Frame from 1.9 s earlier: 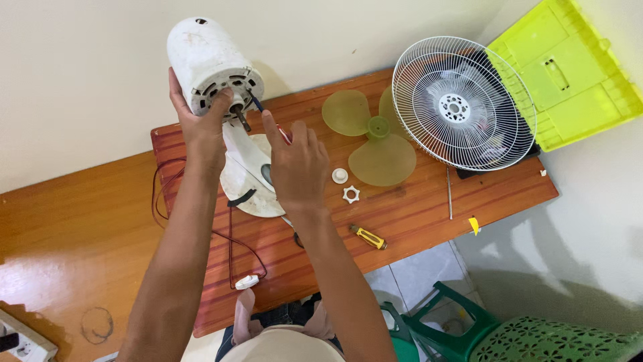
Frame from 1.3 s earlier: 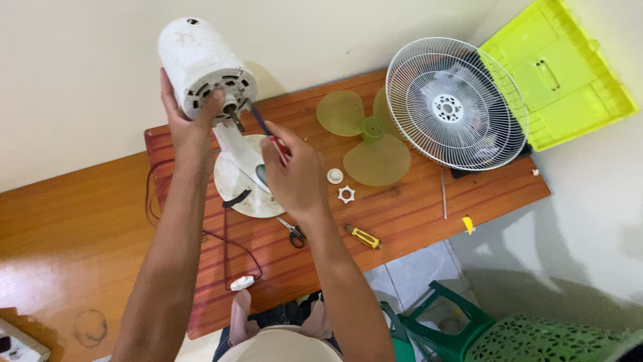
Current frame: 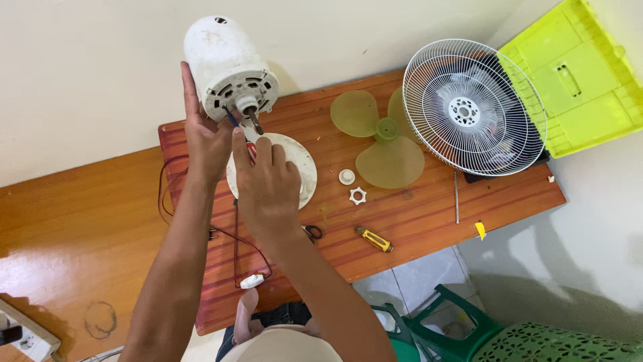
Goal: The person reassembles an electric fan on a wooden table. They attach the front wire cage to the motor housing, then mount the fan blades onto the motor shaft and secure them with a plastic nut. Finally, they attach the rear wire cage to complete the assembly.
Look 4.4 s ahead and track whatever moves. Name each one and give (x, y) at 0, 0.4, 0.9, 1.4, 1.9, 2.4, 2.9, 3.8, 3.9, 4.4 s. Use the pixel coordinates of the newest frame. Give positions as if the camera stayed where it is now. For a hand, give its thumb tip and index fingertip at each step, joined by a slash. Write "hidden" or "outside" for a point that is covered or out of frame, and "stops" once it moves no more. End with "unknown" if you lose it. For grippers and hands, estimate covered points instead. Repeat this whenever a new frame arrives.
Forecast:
white fan body with motor and base: (244, 113) (243, 113) (264, 130) stops
red-handled screwdriver: (247, 143) (243, 147) (289, 175) (335, 192) (336, 191) (343, 199) stops
white wire fan cage: (468, 110) (468, 110) (468, 110) (468, 110) (468, 110) (468, 110) (474, 107) (484, 98) (490, 71) (385, 73)
left hand: (234, 117)/(182, 64) (234, 117)/(186, 66) (246, 114)/(177, 77) (270, 160)/(268, 158) (309, 167)/(307, 163) (341, 173)/(334, 169) (341, 189)/(336, 186) (370, 166)/(366, 161) (375, 150)/(364, 139) (221, 151)/(210, 130)
right hand: (249, 170)/(240, 131) (237, 150)/(241, 130) (279, 171)/(290, 149) (334, 199)/(335, 194) (336, 193)/(338, 192) (418, 161)/(426, 157) (416, 162)/(415, 156) (461, 164)/(463, 152) (466, 161)/(470, 146) (424, 153)/(430, 131)

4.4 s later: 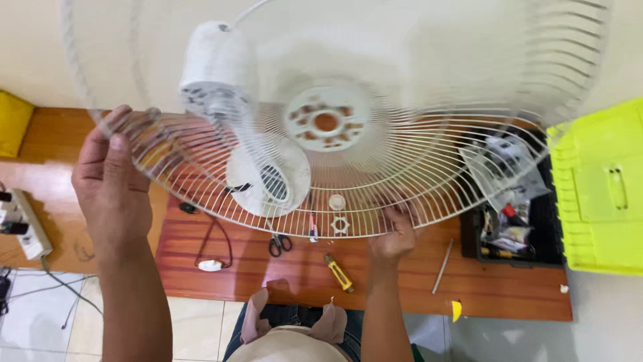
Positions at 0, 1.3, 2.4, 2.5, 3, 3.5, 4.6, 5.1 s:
white wire fan cage: (328, 116) (177, 130) (83, 181) (71, 186) (52, 195) (164, 122) (219, 95) (227, 89)
left hand: (119, 141)/(124, 116) (46, 148)/(54, 141) (82, 222)/(89, 209) (76, 227)/(83, 214) (51, 240)/(61, 231) (33, 151)/(46, 146) (74, 133)/(87, 123) (88, 117)/(94, 108)
right hand: (392, 211)/(407, 191) (326, 179)/(323, 172) (200, 217)/(208, 166) (188, 218)/(195, 167) (187, 214)/(201, 169) (349, 171)/(340, 152) (348, 166)/(376, 157) (342, 155)/(366, 147)

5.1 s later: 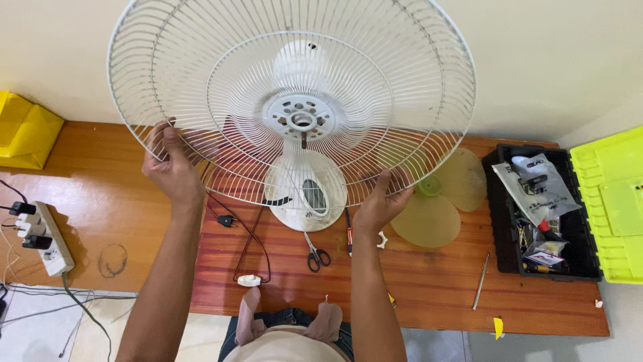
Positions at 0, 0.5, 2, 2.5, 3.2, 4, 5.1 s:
white wire fan cage: (298, 109) (301, 131) (298, 106) (293, 102) (296, 106) (317, 103) (309, 103)
white star-shaped plastic nut: (382, 239) (382, 239) (382, 239) (382, 239) (382, 239) (382, 239) (374, 198)
left hand: (169, 129)/(172, 122) (163, 150)/(167, 145) (180, 131)/(127, 129) (294, 132)/(293, 96) (285, 125)/(261, 110) (325, 129)/(282, 108) (319, 126)/(317, 110)
right hand: (387, 172)/(409, 165) (388, 191)/(404, 187) (389, 146)/(425, 137) (385, 142)/(429, 131) (299, 126)/(298, 128) (325, 125)/(322, 126) (369, 227)/(368, 217)

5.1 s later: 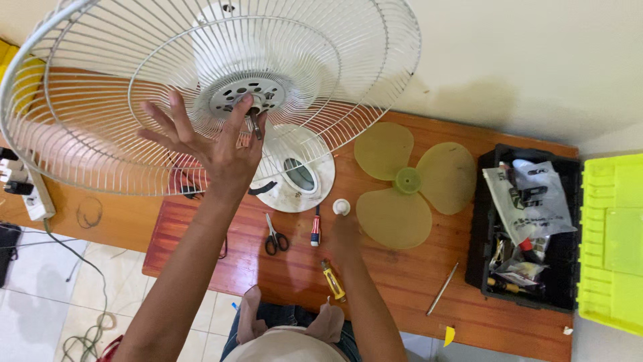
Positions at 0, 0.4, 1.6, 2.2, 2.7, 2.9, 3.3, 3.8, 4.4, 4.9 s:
white fan body with motor and base: (269, 136) (269, 136) (269, 136) (269, 136) (269, 136) (269, 136) (269, 136) (248, 144) (247, 145) (222, 131)
white wire fan cage: (241, 90) (242, 92) (241, 91) (233, 92) (233, 92) (229, 94) (234, 91) (231, 93) (221, 98) (185, 103)
white star-shaped plastic nut: (303, 206) (285, 188) (235, 114) (213, 121) (222, 117) (223, 116) (213, 117) (236, 114) (223, 114) (183, 127)
left hand: (257, 118)/(250, 100) (258, 122)/(237, 104) (234, 119)/(226, 110) (236, 129)/(213, 107) (233, 127)/(208, 109) (234, 128)/(209, 109) (224, 142)/(210, 129) (272, 188)/(267, 180) (249, 161)/(249, 154) (257, 141)/(258, 132)
right hand: (335, 222)/(337, 211) (275, 184)/(296, 155) (231, 126)/(256, 103) (228, 142)/(236, 107) (249, 155)/(247, 111) (248, 153)/(250, 113) (211, 136)/(224, 106) (222, 105)/(257, 107) (213, 111)/(246, 97) (188, 132)/(188, 105)

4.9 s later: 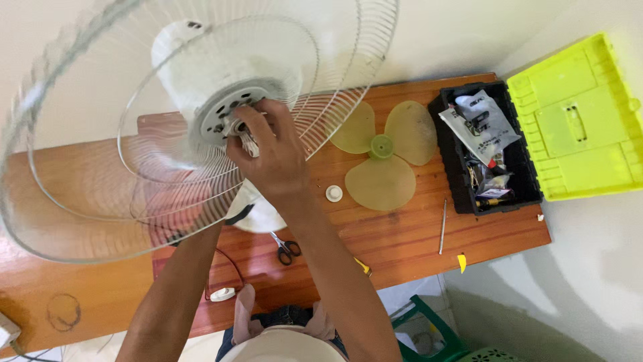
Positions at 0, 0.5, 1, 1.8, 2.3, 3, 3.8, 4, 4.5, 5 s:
white fan body with motor and base: (216, 151) (135, 201) (152, 201) (175, 188) stops
white wire fan cage: (229, 111) (272, 108) (283, 166) (283, 165) (285, 162) (286, 165) (282, 170) stops
white star-shaped plastic nut: (241, 129) (270, 118) (289, 164) (288, 161) (302, 167) (290, 162) (285, 169) stops
left hand: (254, 149)/(251, 141) (214, 150)/(211, 142) (216, 194)/(214, 188) (254, 189)/(254, 166) (279, 185)/(271, 156) (287, 184)/(278, 162) (279, 179)/(275, 162) (273, 179)/(276, 162) (278, 176)/(274, 164) (281, 177)/(273, 161)
right hand: (232, 138)/(237, 110) (259, 129)/(282, 106) (277, 174)/(296, 163) (281, 177)/(285, 158) (296, 182)/(292, 161) (292, 177)/(294, 150) (287, 183)/(285, 154) (285, 183)/(288, 161) (281, 181)/(291, 167) (288, 180)/(291, 168)

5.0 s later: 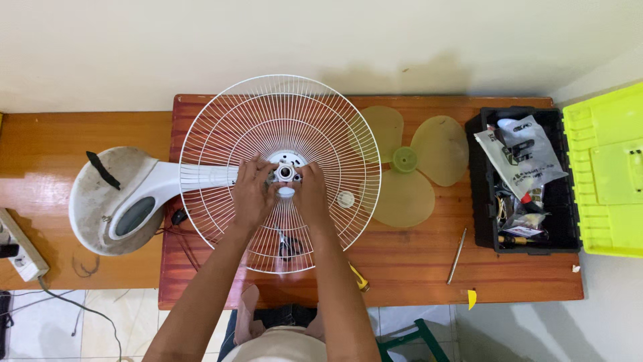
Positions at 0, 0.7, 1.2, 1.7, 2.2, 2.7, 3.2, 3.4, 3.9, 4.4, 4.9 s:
white wire fan cage: (283, 173) (283, 175) (284, 175) (284, 173) (282, 174) (281, 175) (281, 176) (278, 172) (277, 170) (285, 172) (289, 200)
white star-shaped plastic nut: (285, 173) (285, 175) (286, 175) (286, 174) (285, 174) (284, 176) (284, 173) (284, 173) (284, 173) (284, 173) (291, 203)
left hand: (283, 181)/(276, 165) (278, 183)/(278, 165) (278, 182)/(279, 165) (293, 185)/(282, 164) (291, 186)/(284, 164) (285, 187)/(286, 165) (282, 190)/(287, 167) (280, 186)/(284, 164) (278, 184)/(284, 162) (290, 187)/(281, 163) (293, 203)/(286, 190)
right hand: (292, 183)/(296, 172) (286, 190)/(288, 163) (291, 189)/(291, 165) (297, 183)/(293, 166) (298, 185)/(292, 166) (299, 183)/(294, 170) (303, 183)/(297, 170) (377, 168)/(376, 159) (414, 222)/(414, 218) (384, 218)/(384, 214) (386, 195)/(381, 184)

